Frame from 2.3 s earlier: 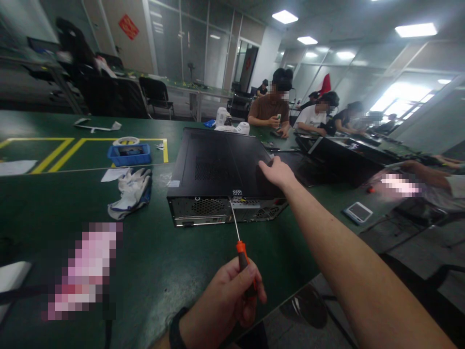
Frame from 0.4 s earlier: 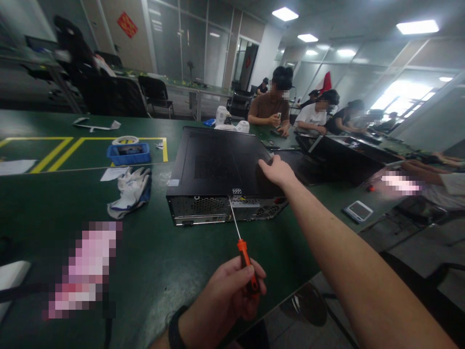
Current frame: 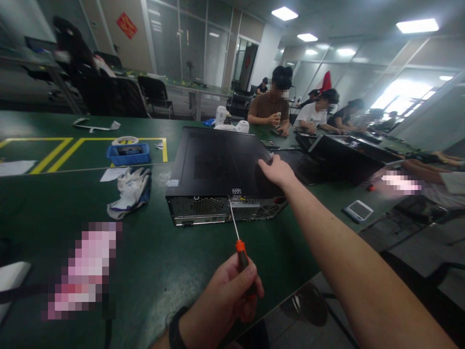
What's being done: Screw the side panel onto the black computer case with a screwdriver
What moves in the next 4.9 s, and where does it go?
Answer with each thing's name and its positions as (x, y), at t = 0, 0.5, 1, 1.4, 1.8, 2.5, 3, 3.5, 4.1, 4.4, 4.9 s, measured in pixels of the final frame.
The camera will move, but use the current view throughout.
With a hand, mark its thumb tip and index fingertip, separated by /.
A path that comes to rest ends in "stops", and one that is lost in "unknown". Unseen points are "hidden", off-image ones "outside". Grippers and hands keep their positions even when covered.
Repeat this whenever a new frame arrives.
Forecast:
left hand: (257, 263)/(255, 276) (258, 263)/(257, 276) (253, 264)/(261, 276) (257, 263)/(250, 280) (258, 265)/(250, 278) (251, 263)/(253, 277) stops

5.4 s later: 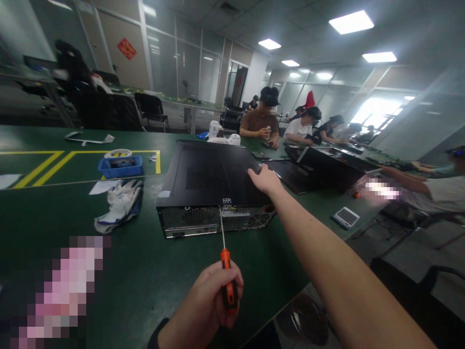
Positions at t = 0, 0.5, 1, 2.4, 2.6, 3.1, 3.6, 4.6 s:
left hand: (237, 267)/(241, 282) (236, 269)/(242, 280) (235, 272)/(243, 285) (234, 277)/(235, 284) (235, 278)/(233, 286) (234, 279)/(239, 286) (234, 279)/(241, 286) (235, 275)/(233, 285)

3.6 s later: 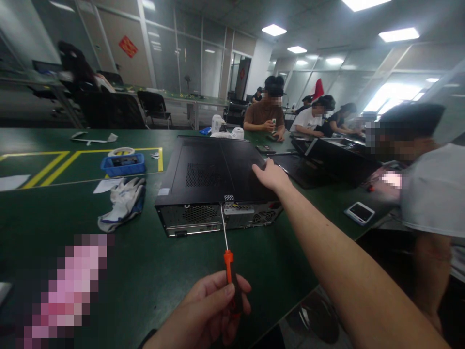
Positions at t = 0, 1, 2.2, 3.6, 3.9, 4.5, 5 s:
left hand: (237, 283)/(245, 289) (237, 278)/(236, 289) (237, 277)/(237, 288) (234, 273)/(239, 289) (237, 278)/(237, 288) (239, 281)/(237, 289) (237, 278)/(235, 288)

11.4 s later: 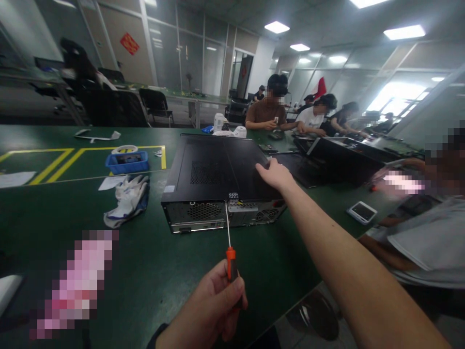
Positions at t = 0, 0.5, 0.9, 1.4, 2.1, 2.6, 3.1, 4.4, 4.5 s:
left hand: (245, 278)/(239, 285) (242, 277)/(248, 285) (239, 270)/(246, 283) (240, 270)/(245, 283) (244, 273)/(250, 281) (240, 271)/(244, 285) (243, 274)/(242, 285) (240, 272)/(245, 285) (237, 268)/(249, 283)

